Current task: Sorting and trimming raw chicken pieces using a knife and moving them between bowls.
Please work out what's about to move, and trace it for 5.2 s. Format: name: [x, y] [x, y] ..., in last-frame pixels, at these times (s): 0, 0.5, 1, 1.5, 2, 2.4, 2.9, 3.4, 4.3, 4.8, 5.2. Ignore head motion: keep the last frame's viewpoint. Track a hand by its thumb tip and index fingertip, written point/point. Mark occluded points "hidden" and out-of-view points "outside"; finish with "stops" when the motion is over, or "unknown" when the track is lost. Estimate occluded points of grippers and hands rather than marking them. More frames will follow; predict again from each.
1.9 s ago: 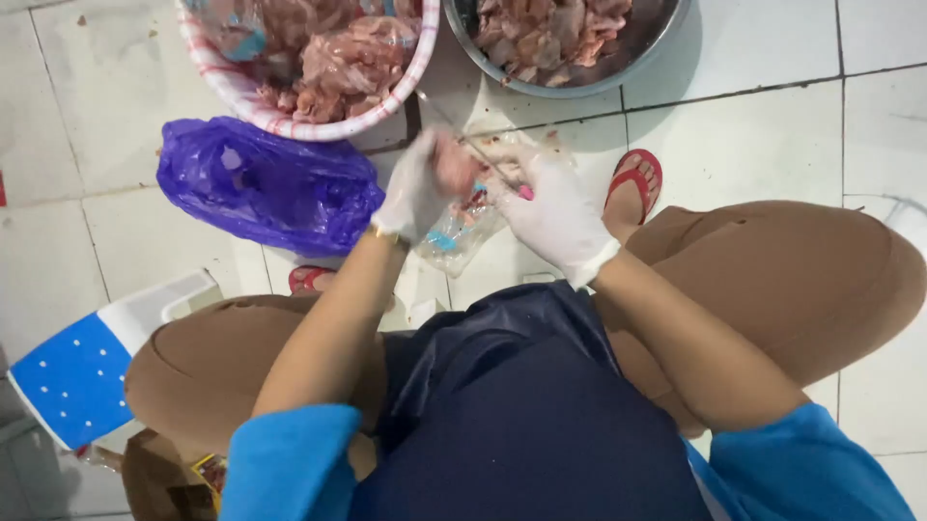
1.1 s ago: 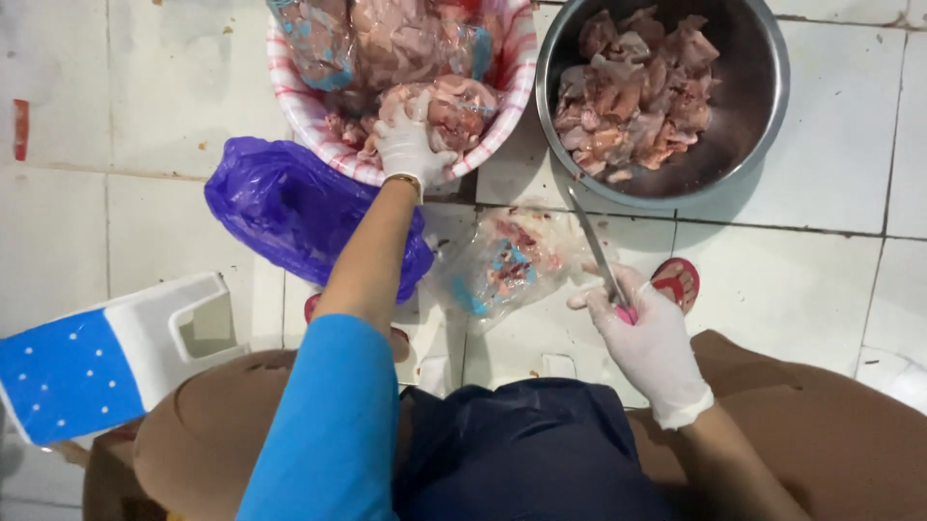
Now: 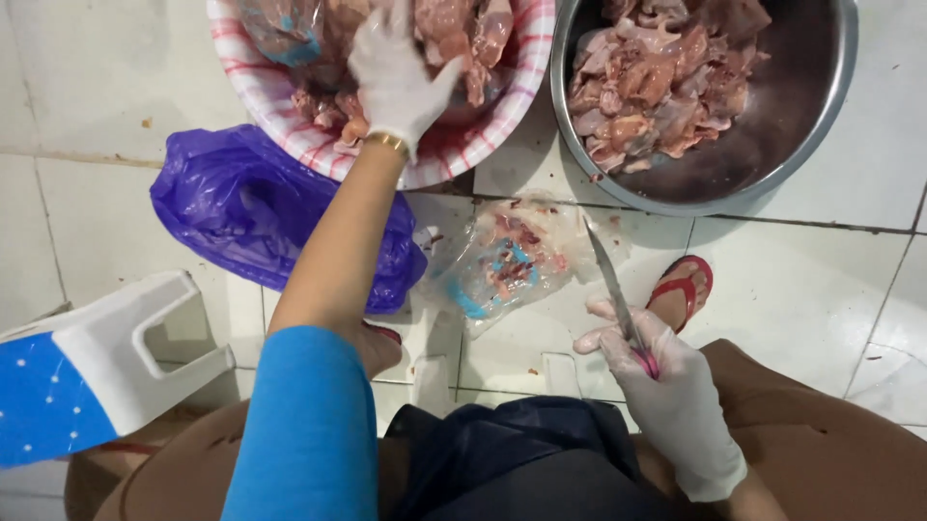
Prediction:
knife with pink handle: [629, 324] [623, 308] [628, 340] [562, 241] [497, 120] [452, 35] [458, 36] [519, 110] [667, 288] [710, 389] [645, 447]
raw chicken thigh piece: hidden hidden hidden hidden hidden hidden hidden hidden hidden [390, 109] [583, 430]
clear plastic bag of chicken pieces: [461, 35] [481, 32] [461, 55] [440, 75] [405, 81] [393, 83] [395, 93] [389, 91] [432, 103] stops
left hand: [465, 57]/outside [483, 31]/[448, 4] [463, 73]/[434, 37] [441, 93]/[399, 67] [423, 134]/[420, 101] [418, 150]/[419, 116] [442, 150]/[431, 131] [439, 149]/[429, 146] [385, 106]/[365, 72] [411, 115]/[393, 113] [594, 461]/[580, 445]
right hand: [608, 337]/[587, 342] [602, 317]/[581, 326] [612, 351]/[594, 308] [562, 259]/[569, 216] [419, 75]/[459, 68] [426, 53]/[465, 9] [424, 54]/[459, 44] [407, 46]/[436, 73] [645, 308]/[658, 277] [663, 394]/[663, 379] [593, 450]/[612, 461]

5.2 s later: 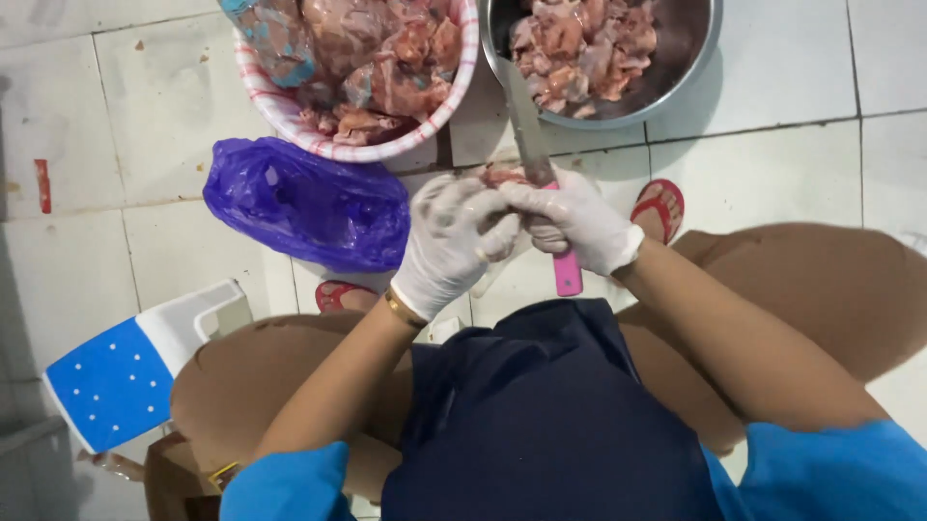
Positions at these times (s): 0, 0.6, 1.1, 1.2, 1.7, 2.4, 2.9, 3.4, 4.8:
knife with pink handle: [539, 174] [527, 177] [519, 179] [528, 184] [548, 204] [532, 217] [479, 225] [482, 237] hidden
raw chicken thigh piece: [497, 181] [503, 228] [496, 219] [482, 217] [477, 242] [498, 212] [477, 207] [471, 230] [481, 236]
left hand: [517, 214]/[505, 207] [492, 231]/[488, 196] [490, 231]/[498, 209] [457, 208]/[465, 188] [446, 232]/[444, 191] [502, 227]/[502, 170] [479, 246]/[486, 219] [506, 243]/[500, 219] [496, 236]/[488, 214]
right hand: [502, 185]/[523, 198] [508, 210]/[506, 199] [525, 218]/[537, 213] [537, 209]/[531, 207] [561, 216]/[562, 150] [531, 170]/[502, 170] [480, 237]/[485, 167] [482, 252]/[474, 190] [484, 224]/[475, 186]

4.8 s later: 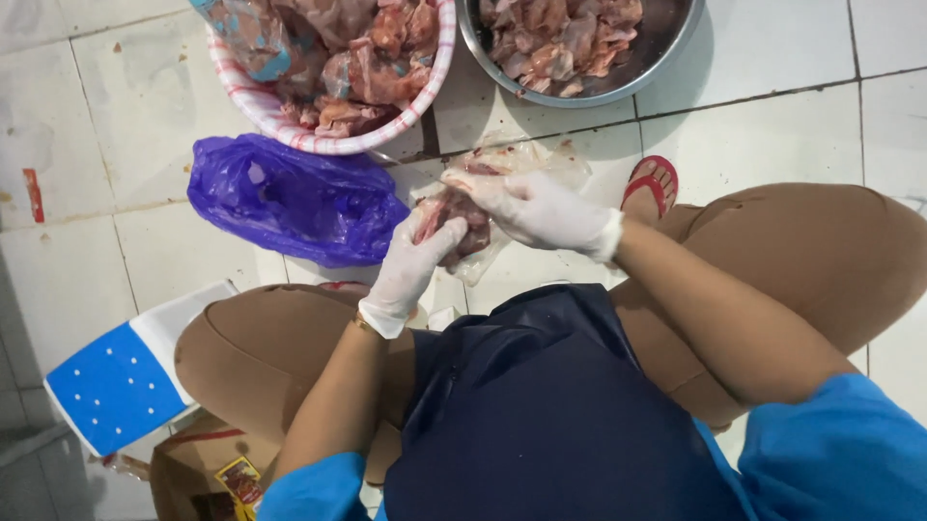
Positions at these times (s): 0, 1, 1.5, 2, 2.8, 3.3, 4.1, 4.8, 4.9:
knife with pink handle: hidden [455, 226] [491, 237] [463, 235] [422, 186] [451, 192] [429, 200] [459, 176] [469, 183]
raw chicken thigh piece: [459, 221] [449, 231] [480, 246] [475, 260] [435, 207] [453, 217] [453, 205] [466, 227] [462, 224]
left hand: [475, 221]/[467, 199] [484, 229]/[466, 217] [501, 239]/[495, 240] [492, 249]/[484, 236] [440, 192]/[436, 207] [466, 222]/[453, 211] [467, 226]/[465, 234] [483, 232]/[482, 218] [475, 226]/[473, 211]
right hand: [459, 208]/[449, 170] [470, 231]/[453, 171] [508, 244]/[479, 195] [482, 253]/[469, 215] [440, 201]/[434, 174] [452, 172]/[503, 217] [449, 212]/[440, 184] [473, 177]/[462, 165] [478, 176]/[510, 219]

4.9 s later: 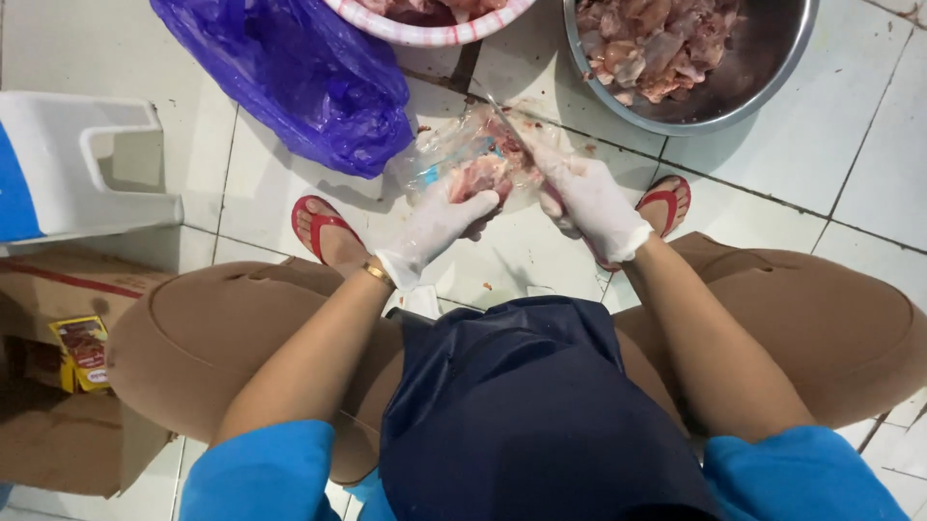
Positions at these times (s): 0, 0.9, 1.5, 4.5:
raw chicken thigh piece: [481, 184] [480, 181] [495, 176] [511, 178]
right hand: [538, 147]/[546, 208] [529, 147]/[514, 208] [538, 158]/[541, 134] [545, 160]/[523, 153]

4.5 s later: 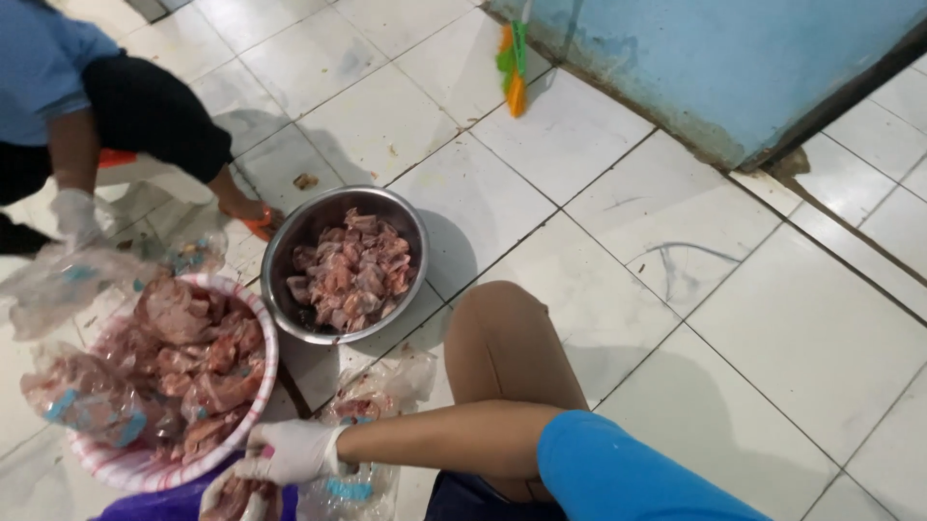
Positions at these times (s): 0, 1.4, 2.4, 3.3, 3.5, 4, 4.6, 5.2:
knife with pink handle: hidden [290, 420] [313, 406] [291, 442] [254, 466] [272, 484] [294, 410] [249, 497]
raw chicken thigh piece: [243, 492] [283, 464] [322, 439] [298, 468] [296, 469] [307, 480] [302, 486] [278, 496]
right hand: [234, 471]/[253, 465] [295, 456]/[282, 437] [319, 431]/[315, 412] [293, 466]/[272, 428] [281, 462]/[264, 438] [291, 487]/[287, 465] [291, 419]/[304, 403] [254, 489]/[302, 502]

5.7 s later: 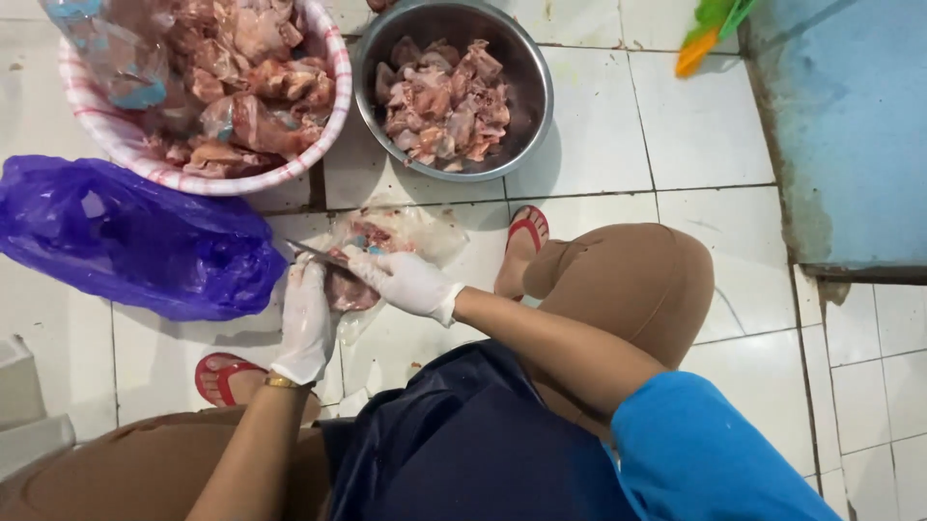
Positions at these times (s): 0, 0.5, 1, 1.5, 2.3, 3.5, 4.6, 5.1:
knife with pink handle: [342, 266] [354, 244] [360, 235] [353, 223] [357, 216] [372, 218] [367, 238] [379, 197]
raw chicken thigh piece: [348, 284] [344, 269] [340, 263] [340, 261] [339, 265] [347, 267] [344, 255] [345, 257]
left hand: [321, 258]/[324, 257] [316, 252]/[315, 253] [352, 245]/[333, 237] [333, 250]/[342, 264] [333, 256]/[331, 243] [320, 236]/[326, 243] [343, 267]/[329, 249] [369, 267]/[339, 235]
right hand: [350, 263]/[350, 264] [360, 234]/[385, 281] [345, 260]/[344, 250] [341, 244]/[328, 241] [331, 237]/[334, 230] [341, 242]/[346, 227] [343, 218]/[347, 253] [343, 216]/[346, 210]

